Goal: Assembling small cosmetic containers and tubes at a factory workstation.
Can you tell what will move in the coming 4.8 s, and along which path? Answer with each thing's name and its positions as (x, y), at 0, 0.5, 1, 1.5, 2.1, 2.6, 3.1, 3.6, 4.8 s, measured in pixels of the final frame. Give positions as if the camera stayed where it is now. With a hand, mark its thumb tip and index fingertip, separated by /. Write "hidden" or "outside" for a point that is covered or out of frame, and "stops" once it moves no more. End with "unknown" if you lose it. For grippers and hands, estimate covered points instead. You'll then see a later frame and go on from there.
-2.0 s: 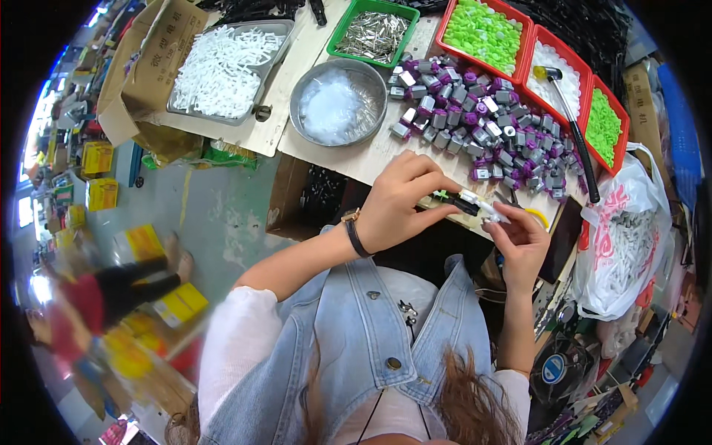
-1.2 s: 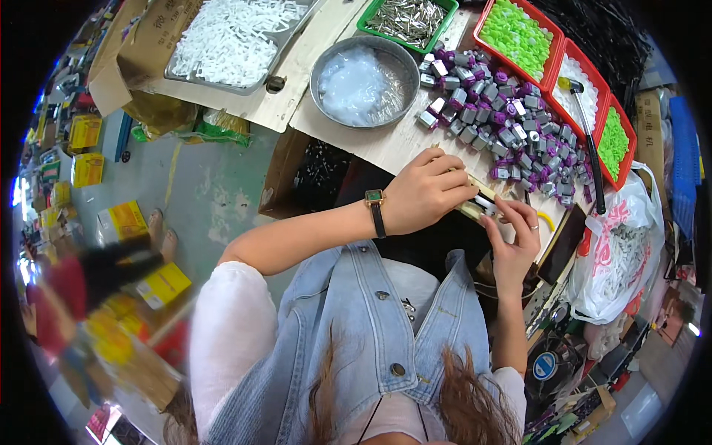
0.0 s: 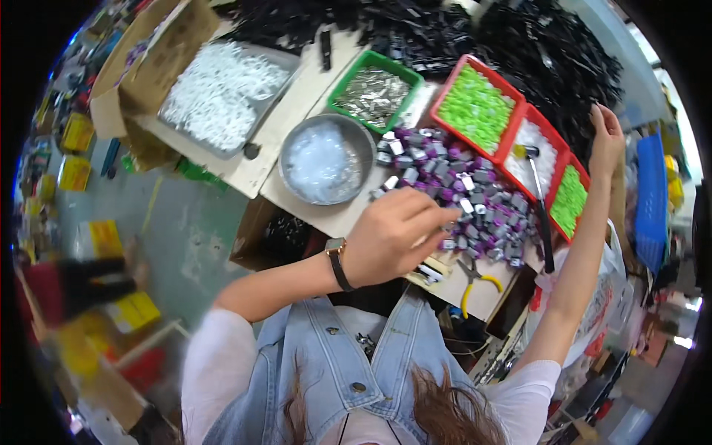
yellow-faced mallet with black handle: (540, 198) (540, 198) (540, 198) (539, 192) (496, 317) (430, 288) (426, 260) (537, 189) (543, 194)
black plastic casing with fitted parts: (423, 271) (423, 271) (409, 262) (420, 266) (420, 266) (420, 266) (403, 255) (384, 242) (316, 273)
black plastic casing cover: (593, 116) (433, 260) (410, 259) (421, 264) (421, 264) (421, 264) (403, 251) (385, 239) (320, 268)
left hand: (439, 237)/(455, 216) (410, 264)/(432, 241) (402, 267)/(409, 248) (397, 285)/(421, 251) (399, 256)/(420, 245) (394, 265)/(403, 239) (415, 286)/(439, 268) (444, 281)/(449, 263) (307, 277)/(314, 285)
right hand: (596, 108)/(595, 105) (457, 280)/(475, 255) (435, 279)/(441, 269) (543, 225)/(557, 203) (473, 332)/(477, 336) (439, 314)/(444, 314) (449, 269)/(453, 271) (522, 222)/(535, 212) (355, 266)/(350, 256)

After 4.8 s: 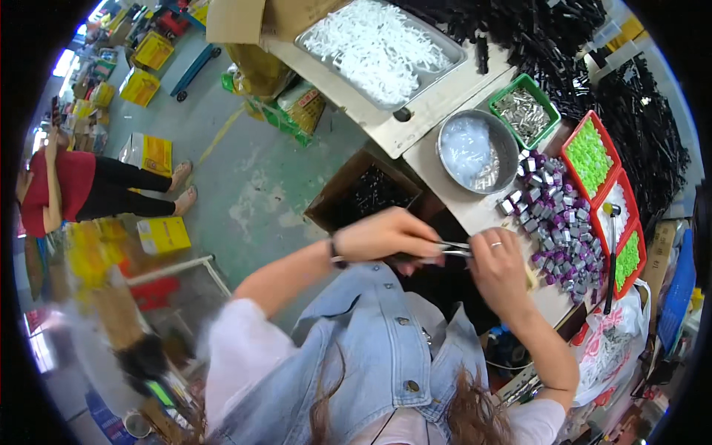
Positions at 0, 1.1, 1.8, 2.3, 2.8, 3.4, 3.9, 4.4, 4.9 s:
black plastic casing with fitted parts: (448, 250) (252, 129) stops
cardboard box of black parts: (365, 192) (365, 192) (365, 192) (365, 192) (369, 203) (340, 171) (348, 163) (339, 169) (339, 171)
purple and silver cap piece: hidden hidden (563, 285) (549, 280) (559, 262) (570, 268) (542, 271) (498, 240) (501, 239)
left hand: (439, 252)/(433, 262) (516, 269)/(530, 267) (496, 266)/(518, 268) (494, 296)/(531, 282) (338, 177)/(337, 177) (317, 146)/(317, 147) (342, 166)/(336, 155) (361, 185)/(350, 170) (362, 202)/(361, 204)
right hand: (472, 256)/(476, 245) (553, 277)/(562, 269) (570, 294)/(570, 277) (550, 288)/(559, 272) (553, 270)/(561, 252) (573, 274)/(581, 259) (534, 277)/(549, 267) (497, 245)/(506, 234) (504, 244)/(509, 231)

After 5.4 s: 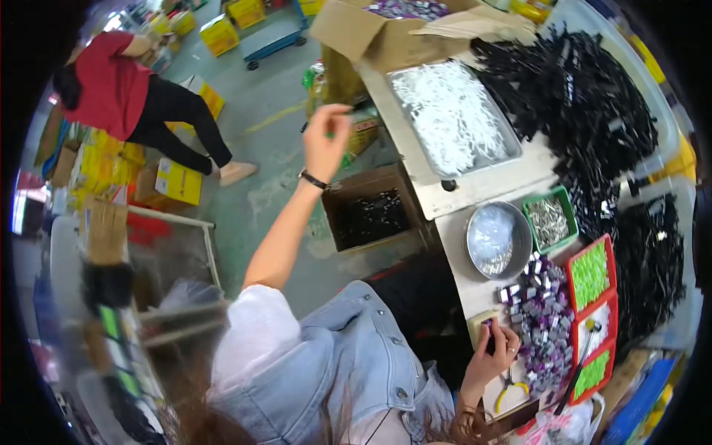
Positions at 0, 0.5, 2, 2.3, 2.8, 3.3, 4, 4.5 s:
left hand: (347, 119)/(346, 113) (482, 135)/(482, 127) (546, 224)/(548, 220) (550, 224)/(550, 222) (554, 216)/(556, 214) (459, 313)/(461, 310) (478, 322)/(479, 323) (477, 329)/(481, 329)
right hand: (486, 329)/(497, 321) (522, 352)/(533, 345) (574, 335)/(576, 328) (545, 370)/(550, 362) (541, 356)/(545, 348) (488, 307)/(491, 299) (479, 334)/(490, 324) (482, 347)/(486, 342)

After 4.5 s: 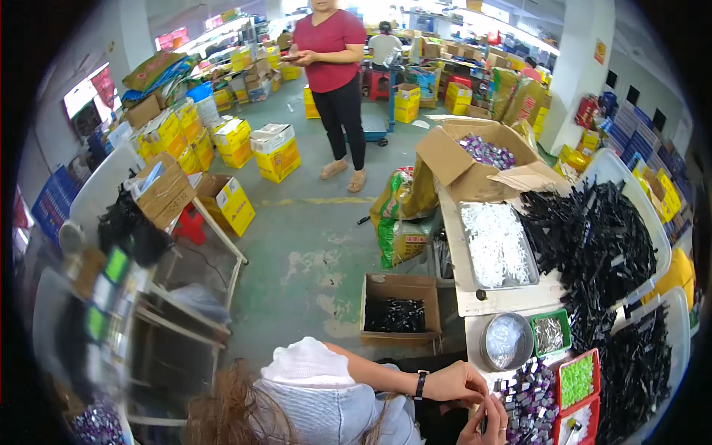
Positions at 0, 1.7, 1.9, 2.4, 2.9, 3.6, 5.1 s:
left hand: (481, 397)/(483, 399) (472, 401)/(474, 400) (480, 400)/(481, 401) (501, 384)/(499, 387) (496, 388)/(496, 391) (469, 409)/(468, 409) (493, 384)/(493, 384)
right hand: (486, 403)/(492, 396) (476, 402)/(480, 395) (483, 404)/(489, 397) (504, 391)/(508, 382) (503, 398)/(507, 391) (475, 421)/(476, 414) (506, 392)/(513, 386)

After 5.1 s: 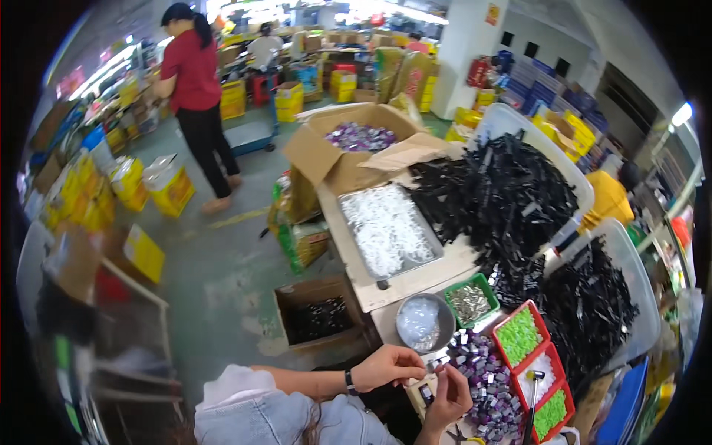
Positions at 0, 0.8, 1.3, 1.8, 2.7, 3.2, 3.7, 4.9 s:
small white plastic part: hidden hidden hidden hidden hidden (442, 421) (427, 411) (426, 419)
left hand: (422, 373)/(424, 372) (423, 395)/(424, 393) (426, 425)/(429, 420) (414, 410)/(421, 404) (421, 407)/(422, 404) (432, 423)/(431, 422) (421, 414)/(418, 414) (425, 421)/(424, 402)
right hand: (442, 376)/(447, 369) (433, 392)/(437, 385) (436, 425)/(442, 422) (436, 412)/(442, 408) (529, 375)/(532, 374) (444, 424)/(448, 422) (428, 418)/(433, 416) (423, 426)/(428, 423)

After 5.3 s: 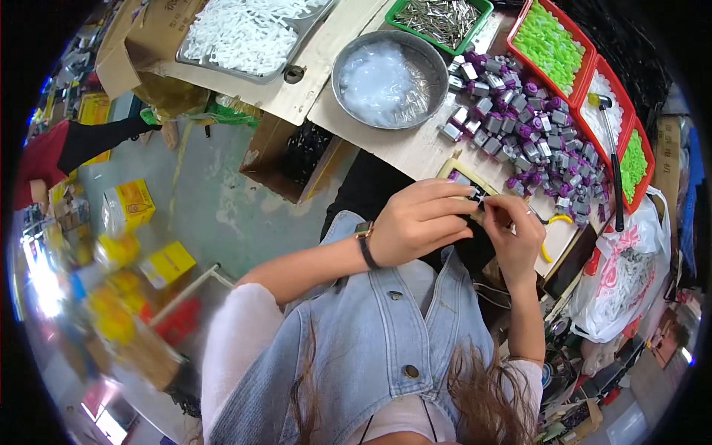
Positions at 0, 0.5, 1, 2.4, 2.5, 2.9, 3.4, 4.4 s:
left hand: (464, 235)/(462, 223) (462, 223)/(465, 208) (459, 226)/(463, 215) (218, 273)/(217, 275) (232, 283)/(233, 288) (211, 281)/(209, 281) (187, 174)/(184, 177) (415, 165)/(419, 151)
right hand: (490, 207)/(493, 201) (487, 206)/(490, 198) (487, 204)/(501, 191) (624, 169)/(630, 160) (624, 169)/(628, 161) (652, 201)/(657, 198) (628, 154)/(633, 145) (629, 189)/(633, 172)

